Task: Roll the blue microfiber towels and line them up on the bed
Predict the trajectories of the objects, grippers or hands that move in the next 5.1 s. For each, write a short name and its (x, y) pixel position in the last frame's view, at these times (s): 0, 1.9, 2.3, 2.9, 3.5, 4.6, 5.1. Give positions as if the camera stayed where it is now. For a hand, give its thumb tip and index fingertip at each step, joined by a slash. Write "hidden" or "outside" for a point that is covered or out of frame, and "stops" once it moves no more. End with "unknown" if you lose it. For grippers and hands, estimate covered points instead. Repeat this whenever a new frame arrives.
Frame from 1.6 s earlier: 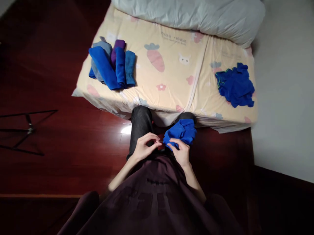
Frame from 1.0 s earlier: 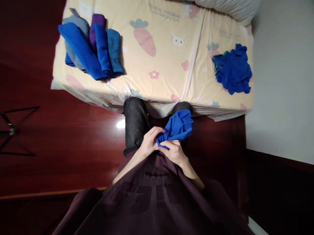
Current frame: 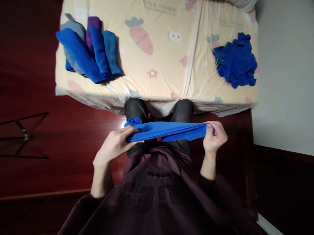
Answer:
blue microfiber towel: (167, 130) (90, 130) (138, 121) (149, 117) (154, 99) (158, 96) (171, 96)
right hand: (209, 123)/(203, 125) (197, 124)/(193, 121) (223, 104)/(223, 102) unknown

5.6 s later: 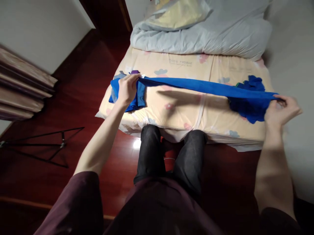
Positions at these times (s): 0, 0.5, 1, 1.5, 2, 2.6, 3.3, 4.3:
blue microfiber towel: (206, 87) (187, 106) (190, 109) (188, 111) (191, 109) stops
left hand: (136, 77)/(141, 77) (149, 115)/(151, 115) (148, 119)/(149, 120) (145, 118)/(146, 119) (168, 110)/(169, 102) (168, 116)/(167, 109) (168, 116)/(168, 109) (156, 110)/(154, 104)
right hand: (273, 104)/(273, 95) (226, 127)/(225, 125) (232, 132)/(230, 130) (228, 135)/(225, 131) (173, 113)/(170, 106) (170, 117)/(170, 110) (209, 117)/(212, 111) (223, 119)/(226, 115)

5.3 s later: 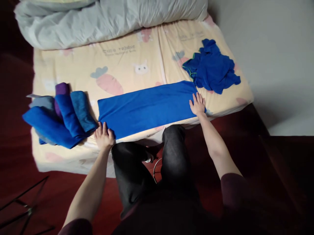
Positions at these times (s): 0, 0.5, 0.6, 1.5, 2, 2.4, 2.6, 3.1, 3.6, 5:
left hand: (110, 129)/(104, 122) (111, 129)/(104, 122) (112, 129)/(104, 122) (111, 129)/(104, 122) (111, 129)/(104, 122) (111, 129)/(104, 122) (110, 129)/(104, 122) (111, 132)/(105, 124) (135, 126)/(127, 116) (107, 106)/(103, 100)
right hand: (191, 100)/(194, 93) (197, 76)/(199, 75) (197, 76)/(199, 75) (151, 104)/(150, 96) (178, 87)/(179, 80) (185, 84)/(187, 78) (193, 99)/(194, 92) (183, 109)/(185, 99) (158, 111)/(160, 103) (161, 104)/(163, 96)

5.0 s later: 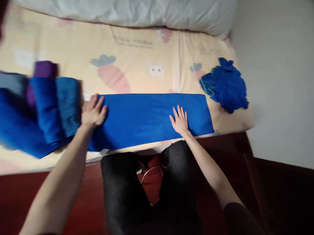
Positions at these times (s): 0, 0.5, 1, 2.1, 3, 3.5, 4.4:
left hand: (110, 106)/(105, 98) (114, 108)/(106, 96) (113, 169)/(105, 157) (126, 186)/(109, 176) (120, 187)/(102, 179) unknown
right hand: (173, 116)/(176, 108) (198, 102)/(201, 95) (220, 142)/(225, 135) (181, 174)/(189, 161) (164, 156)/(165, 144) (167, 158)/(166, 147) (168, 145)/(167, 144)

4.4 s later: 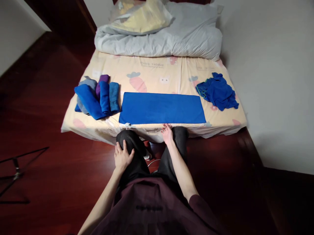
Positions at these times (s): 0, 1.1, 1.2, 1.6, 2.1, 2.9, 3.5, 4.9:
blue microfiber towel: (162, 108) (162, 108) (162, 108) (162, 108) (166, 108) (169, 102) (183, 58) (139, 127)
left hand: (133, 149)/(123, 141) (149, 125)/(151, 123) (154, 116)/(156, 115) (165, 96)/(166, 95) (168, 94)/(166, 91) (168, 82)/(169, 81) outside (107, 92)/(106, 93)
right hand: (167, 125)/(166, 124) (168, 123)/(166, 120) (168, 123)/(165, 120) (167, 124)/(165, 122) (166, 125)/(165, 125) (173, 121)/(172, 126) (266, 50)/(254, 63) (189, 98)/(196, 96)

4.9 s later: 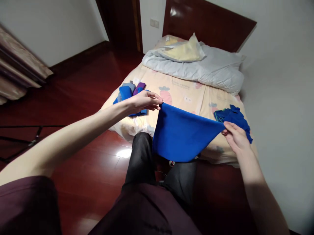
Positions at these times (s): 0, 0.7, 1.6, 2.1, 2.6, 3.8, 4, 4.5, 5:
blue microfiber towel: (183, 134) (181, 105) (176, 120) (174, 122) (174, 123) (175, 117) stops
left hand: (164, 102)/(160, 101) (161, 108)/(161, 107) (160, 131)/(156, 128) (165, 109)/(163, 110) (167, 103)/(167, 104) (169, 97)/(167, 99) (175, 109)/(173, 106) (175, 118)/(175, 113) (156, 134)/(158, 126)
right hand: (222, 123)/(225, 123) (196, 120)/(197, 122) (188, 138)/(193, 138) (190, 121)/(190, 120) (189, 111)/(188, 113) (191, 105)/(190, 107) (179, 111)/(180, 107) (178, 121)/(180, 115) (189, 136)/(190, 132)

